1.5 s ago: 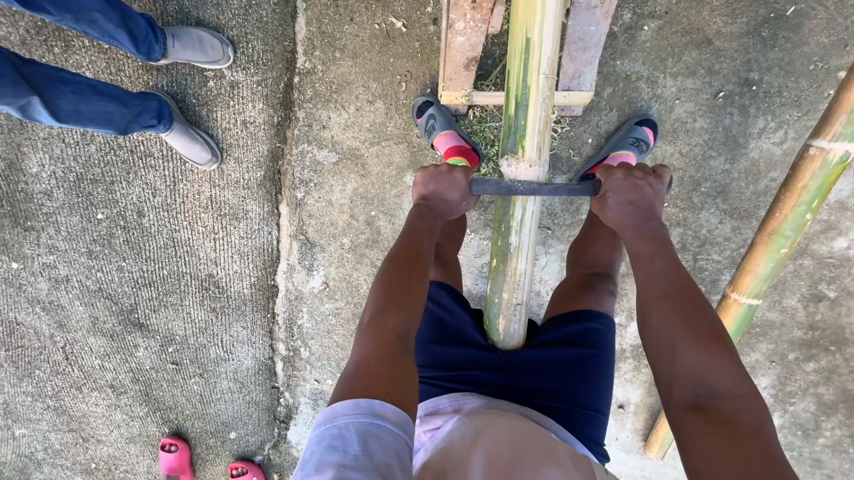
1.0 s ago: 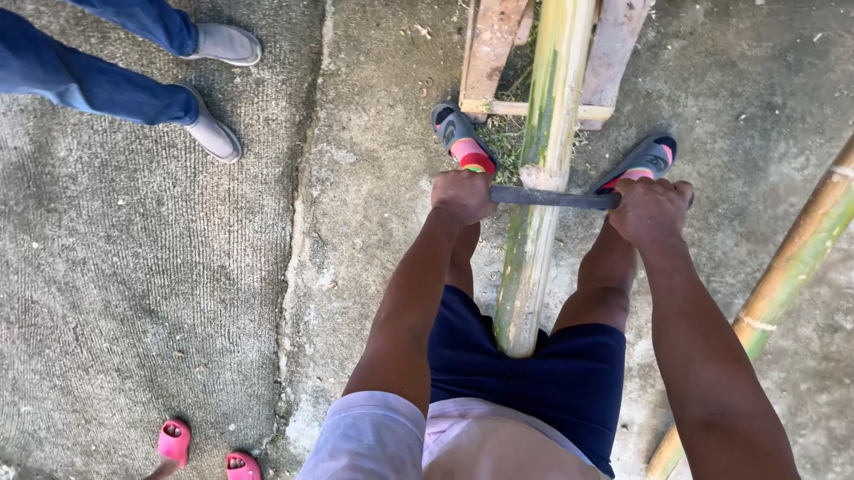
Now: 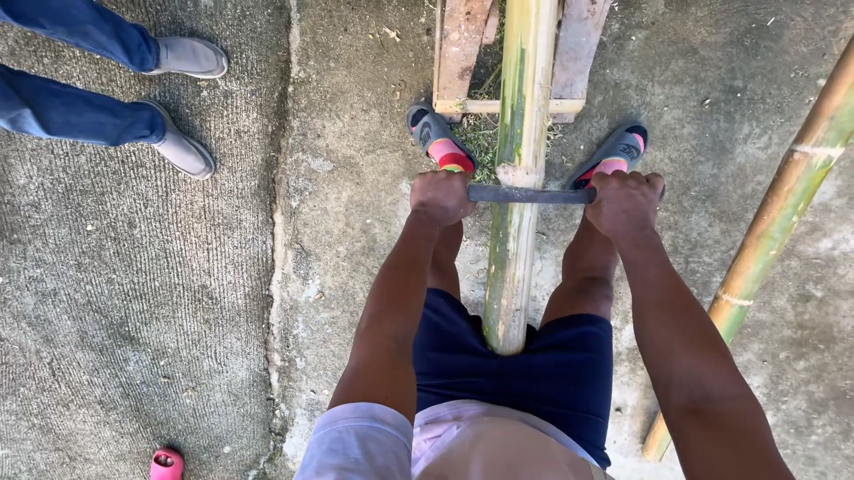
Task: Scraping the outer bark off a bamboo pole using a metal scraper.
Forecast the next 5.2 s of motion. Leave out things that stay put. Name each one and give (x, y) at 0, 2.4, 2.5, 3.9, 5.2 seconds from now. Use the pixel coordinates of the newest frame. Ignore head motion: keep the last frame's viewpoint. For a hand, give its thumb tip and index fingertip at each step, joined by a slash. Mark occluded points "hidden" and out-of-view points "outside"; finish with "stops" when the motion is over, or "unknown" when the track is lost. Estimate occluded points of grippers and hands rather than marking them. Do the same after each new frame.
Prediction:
long dark metal scraper blade: (544, 196) (570, 32) (571, 47) (554, 48) (564, 38)
right hand: (598, 203)/(594, 189) (568, 41)/(595, 39) (563, 56)/(602, 67) (563, 59)/(587, 64) (571, 55)/(585, 56)

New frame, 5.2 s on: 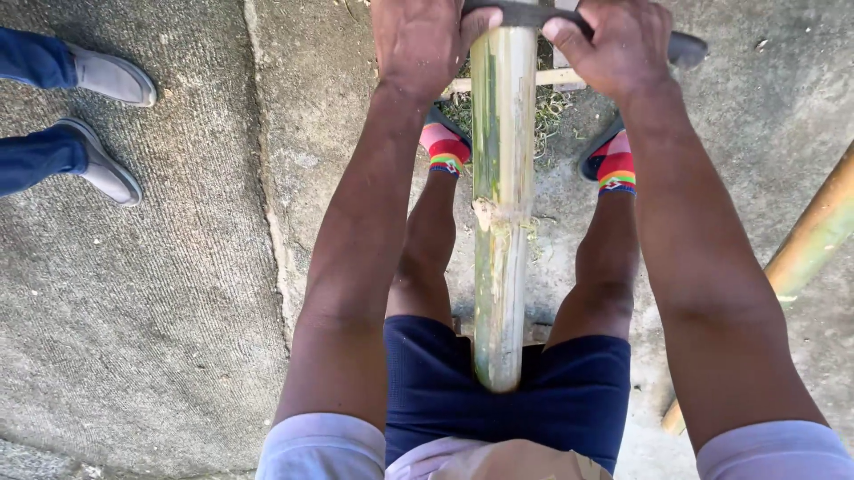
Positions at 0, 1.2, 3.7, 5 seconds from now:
long dark metal scraper blade: (544, 17) (533, 47) (529, 75) (517, 106)
right hand: (557, 34)/(579, 29) (546, 67)/(575, 67) (531, 90)/(558, 99) (532, 123)/(554, 133)

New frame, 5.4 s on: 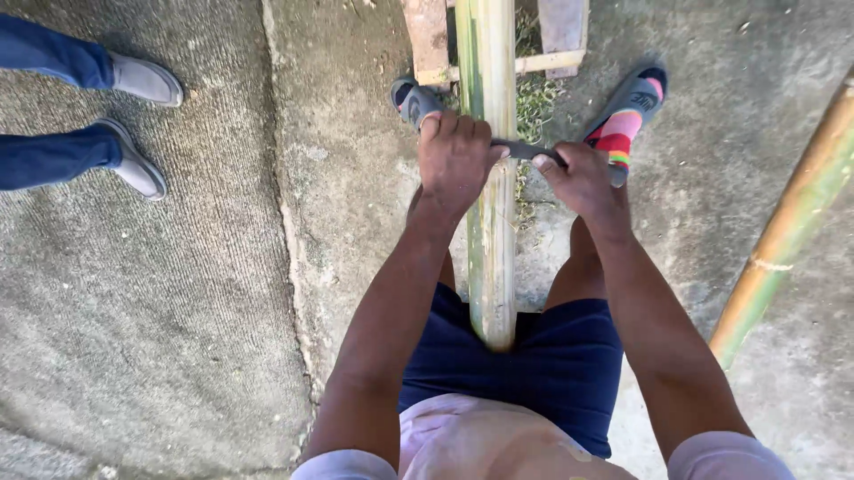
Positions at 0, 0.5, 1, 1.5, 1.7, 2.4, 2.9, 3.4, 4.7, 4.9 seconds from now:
long dark metal scraper blade: (527, 151) (524, 228) (527, 217) (523, 206) (523, 184) (521, 192) (525, 205) (525, 189) (532, 171) (531, 144)
left hand: (505, 152)/(476, 139) (455, 217)/(448, 206) (461, 190)/(457, 188) (464, 185)/(456, 182) (465, 176)/(455, 173) (466, 169)/(455, 164) (476, 165)/(465, 163) (480, 161)/(467, 159) (484, 177)/(461, 167) (500, 156)/(468, 141)
right hand: (530, 159)/(561, 164) (532, 235)/(549, 231) (539, 203)/(548, 203) (537, 217)/(545, 212) (539, 210)/(546, 210) (542, 208)/(546, 200) (550, 214)/(551, 208) (550, 210)/(548, 207) (538, 180)/(555, 180) (536, 156)/(558, 163)

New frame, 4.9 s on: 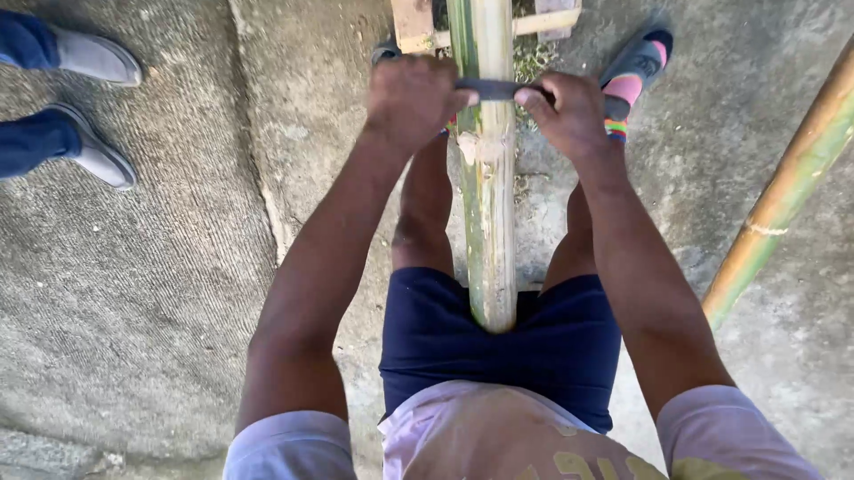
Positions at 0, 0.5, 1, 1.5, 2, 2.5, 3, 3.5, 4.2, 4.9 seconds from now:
long dark metal scraper blade: (507, 91) (501, 92) (504, 106) (501, 110) (501, 132) (520, 180) (509, 120) (508, 128) (512, 114) (519, 120)
left hand: (474, 105)/(438, 91) (485, 105)/(451, 91) (479, 90)/(467, 69) (483, 110)/(468, 84) (476, 125)/(460, 103) (466, 140)/(467, 125) (488, 64)/(502, 2) (484, 71)/(492, 14) (472, 56)/outside (462, 110)/(450, 94)
right hand: (514, 105)/(538, 113) (516, 118)/(534, 132) (520, 121)/(534, 137) (515, 129)/(527, 142) (518, 143)/(535, 155) (540, 196)/(552, 194) (533, 168)/(537, 172) (535, 165)/(540, 171) (534, 156)/(538, 163) (541, 139)/(561, 137)

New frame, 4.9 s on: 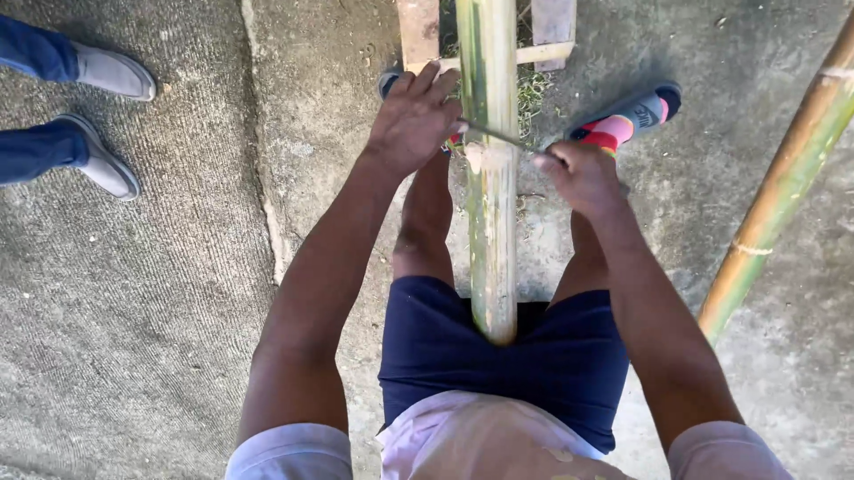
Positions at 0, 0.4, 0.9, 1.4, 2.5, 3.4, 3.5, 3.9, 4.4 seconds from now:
long dark metal scraper blade: (510, 140) (511, 130) (526, 237) (526, 212) outside (525, 159) (523, 153) (545, 8) outside
left hand: (455, 128)/(444, 113) (481, 131)/(450, 114) (480, 241)/(453, 231) (460, 225)/(448, 208) outside (460, 175)/(446, 165) (461, 175)/(447, 165) (461, 41)/(449, 26) (450, 43)/(436, 27)
right hand: (530, 159)/(549, 158) (531, 147)/(550, 158) (535, 245)/(565, 247) (532, 220)/(554, 210) outside (531, 167)/(555, 163) (533, 169)/(556, 164) (558, 25)/(585, 31) (548, 14)/(585, 12)

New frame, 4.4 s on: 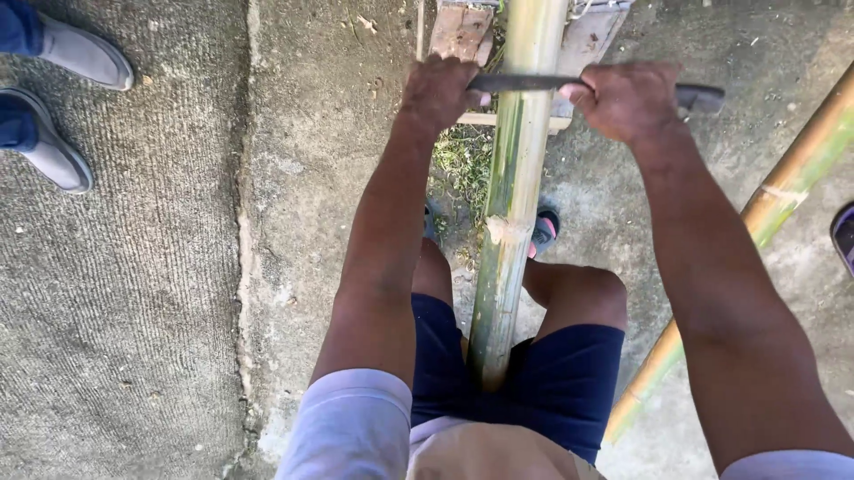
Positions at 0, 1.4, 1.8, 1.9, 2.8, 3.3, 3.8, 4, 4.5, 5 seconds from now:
long dark metal scraper blade: (560, 84) (571, 18) (563, 55) (560, 68) (538, 162) (564, 44) (557, 72) (554, 104) (531, 210) (536, 216)
left hand: (483, 107)/(471, 93) (490, 40)/(481, 28) (490, 47)/(480, 37) (490, 48)/(480, 38) (477, 172)/(469, 162) unknown
right hand: (566, 99)/(592, 104) (575, 36)/(602, 50) unknown

